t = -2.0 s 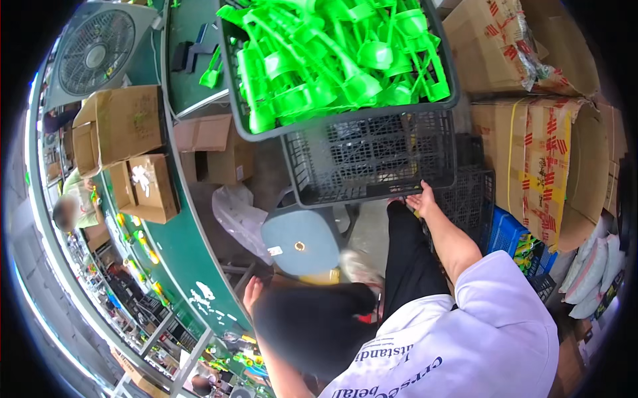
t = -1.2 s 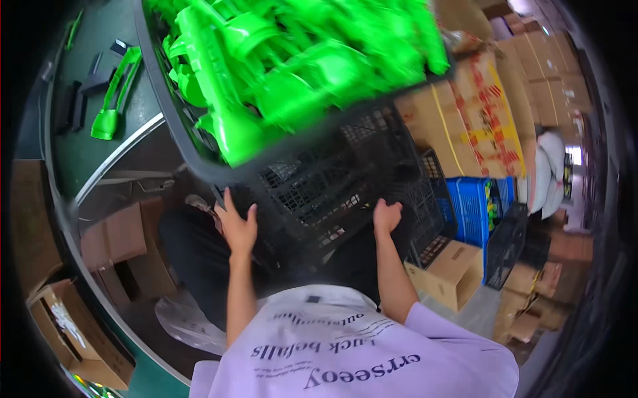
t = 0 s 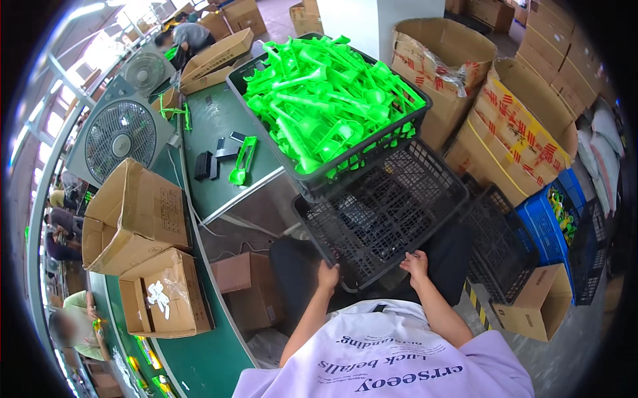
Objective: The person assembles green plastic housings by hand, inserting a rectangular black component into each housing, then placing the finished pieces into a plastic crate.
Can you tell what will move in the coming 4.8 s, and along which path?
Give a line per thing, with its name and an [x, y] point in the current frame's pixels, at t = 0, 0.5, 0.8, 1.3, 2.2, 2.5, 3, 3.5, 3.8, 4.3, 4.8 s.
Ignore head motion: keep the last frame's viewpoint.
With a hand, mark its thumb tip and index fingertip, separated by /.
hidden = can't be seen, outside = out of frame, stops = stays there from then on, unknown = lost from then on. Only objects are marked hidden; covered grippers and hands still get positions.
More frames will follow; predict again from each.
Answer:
green plastic housing: [243, 161] [249, 159] [267, 191] [297, 221] [320, 218] [303, 234] [347, 238] [355, 236] [356, 240] [359, 247] [354, 256]
black rectangular panel: [239, 137] [239, 137] [239, 137] [242, 134] [245, 135] [289, 217] [350, 234] [354, 242] [361, 240] [363, 245] [359, 255]
left hand: [337, 266]/[333, 258] [243, 173]/[234, 176] [261, 212]/[257, 212] [277, 233]/[279, 227] [290, 238]/[291, 230] [278, 235]/[279, 229] [311, 252]/[318, 241] [312, 253]/[321, 240] [311, 251]/[319, 243] [311, 254]/[316, 250] [316, 255]/[312, 257]
right hand: [407, 252]/[412, 250] [408, 261]/[407, 263] [359, 253]/[362, 256] [244, 134]/[245, 128] [228, 142]/[227, 138] [259, 218]/[259, 195] [329, 232]/[338, 211] [323, 240]/[330, 233] [330, 238]/[339, 230] [345, 235]/[360, 216] [339, 247]/[361, 247]

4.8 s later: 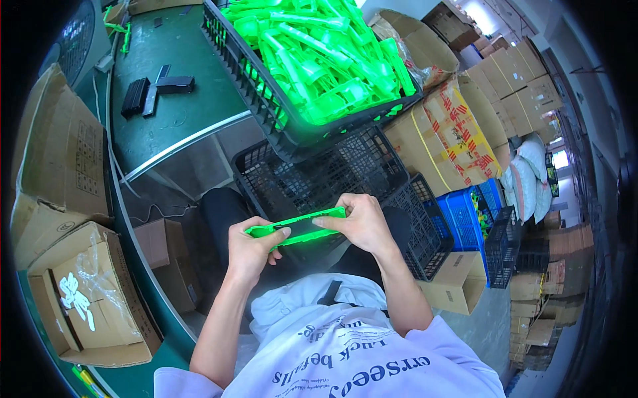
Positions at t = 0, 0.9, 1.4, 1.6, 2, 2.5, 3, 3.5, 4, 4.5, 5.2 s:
green plastic housing: [297, 228] [318, 227] [363, 179] stops
black rectangular panel: [302, 227] [328, 224] [360, 177] stops
green plastic housing: hidden hidden hidden [325, 67] [197, 168] [244, 170] [245, 173] [228, 178] [267, 185] [271, 186] [275, 188]
black rectangular panel: hidden hidden hidden hidden hidden hidden [171, 47] [208, 131] [276, 181] [279, 182] [283, 183]
left hand: [288, 230]/[281, 232] [298, 247]/[267, 209] [290, 234]/[270, 212] [284, 226]/[266, 207] [210, 193]/[224, 189] [252, 192]/[259, 191] [251, 193]/[260, 195] [217, 187]/[222, 174] [251, 204]/[257, 189] unknown
right hand: [318, 221]/[341, 222] [347, 238]/[358, 199] [299, 102]/[317, 102] [322, 81]/[342, 92] [198, 173]/[209, 173] [176, 69]/[193, 66] [167, 53]/[179, 43] [203, 126]/[202, 125] [282, 170]/[291, 156] [286, 168]/[297, 155] [288, 172]/[302, 160]

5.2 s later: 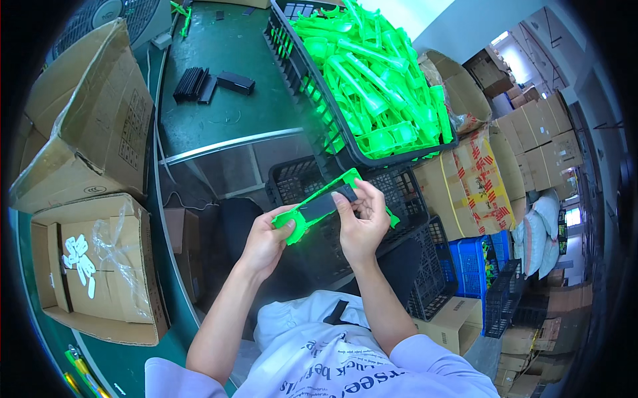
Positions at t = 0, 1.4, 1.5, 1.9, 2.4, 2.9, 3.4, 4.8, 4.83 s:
green plastic housing: [317, 206] [319, 208] [320, 212] [317, 218] [323, 241] [314, 267] [317, 287] [379, 229] [379, 229]
black rectangular panel: [328, 203] [319, 214] [320, 215] [321, 216] [328, 240] [317, 268] [317, 288] [376, 228] [376, 228]
left hand: [298, 221]/[304, 206] [298, 226]/[306, 211] [299, 228]/[306, 213] [295, 229]/[303, 222] [317, 245]/[313, 245] [316, 267]/[309, 265] [308, 288]/[303, 287] [302, 259]/[294, 238] [301, 261]/[294, 240]
right hand: [335, 194]/[349, 186] [327, 210]/[335, 206] [332, 207]/[341, 203] [341, 207]/[347, 204] [350, 233]/[358, 232] [342, 266]/[355, 273] [331, 295]/[337, 300] [329, 299]/[334, 285] [328, 298]/[332, 286]

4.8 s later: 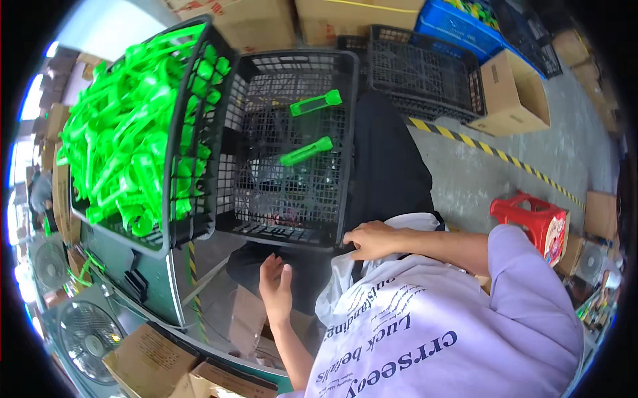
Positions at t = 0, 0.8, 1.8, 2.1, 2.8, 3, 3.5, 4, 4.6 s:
black plastic crate: [287, 149] [289, 149] [317, 110] [323, 107] [330, 104] [330, 103] [333, 102] stops
left hand: [290, 267]/[273, 254] [267, 246]/[255, 249] [341, 132]/[339, 136] [334, 111]/[311, 133] [333, 105]/[305, 127] [334, 102]/[303, 122] [335, 100]/[302, 117] [332, 98]/[299, 113] [340, 96]/[305, 109]
right hand: [350, 254]/[346, 234] [383, 120]/[404, 98] [408, 107]/[426, 96] [411, 104]/[428, 94] [409, 102]/[427, 90] stops

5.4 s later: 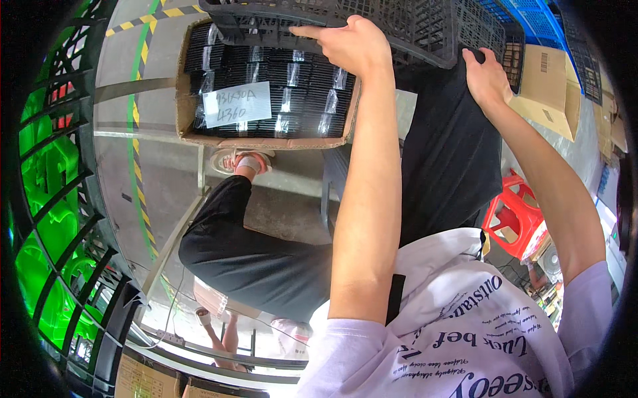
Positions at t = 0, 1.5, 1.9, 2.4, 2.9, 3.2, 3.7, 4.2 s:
black plastic crate: [334, 18] [268, 86] [267, 92] [273, 88] stops
stack of black panels: hidden [74, 280] [74, 280] [74, 280] [70, 262] [102, 319] [56, 280] [44, 314]
left hand: [350, 25]/[291, 34] [245, 218]/[229, 208] [294, 264]/[281, 249] [272, 299]/[255, 285] [273, 290]/[258, 279] [169, 327]/[168, 314] [173, 321]/[175, 309] [177, 321]/[181, 307]
right hand: [466, 50]/[484, 50] [430, 39]/[453, 35] [427, 44]/[450, 32] [139, 338]/[128, 335] [77, 267]/[68, 251] [98, 322]/[101, 312] [56, 293]/[57, 272] [52, 326]/[50, 306]

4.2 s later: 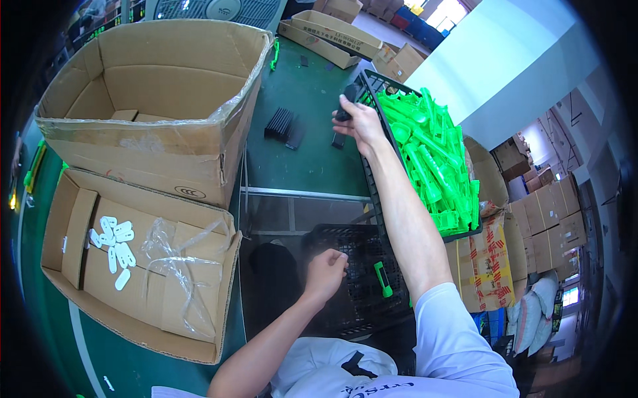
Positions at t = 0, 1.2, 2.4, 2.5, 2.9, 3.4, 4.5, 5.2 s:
stack of black panels: [348, 102] [306, 157] [331, 157] stops
black rectangular panel: hidden hidden [408, 321] [424, 316] [442, 313] [436, 308] [386, 319] [401, 320]
green plastic housing: hidden hidden hidden hidden [414, 197] [381, 288] [369, 299] [375, 310]
left hand: [344, 256]/[346, 260] [349, 265]/[349, 267] [408, 220]/[410, 212] [399, 217]/[401, 207] [410, 205]/[413, 196] [382, 287]/[377, 283] [363, 319]/[363, 315] [358, 319]/[363, 300]
right hand: [340, 100]/[337, 109] [298, 157]/[318, 152] [407, 323]/[405, 320] [424, 318]/[421, 315] [441, 315]/[442, 305] [431, 320]/[437, 310] [382, 321]/[395, 313] [406, 320]/[416, 315]

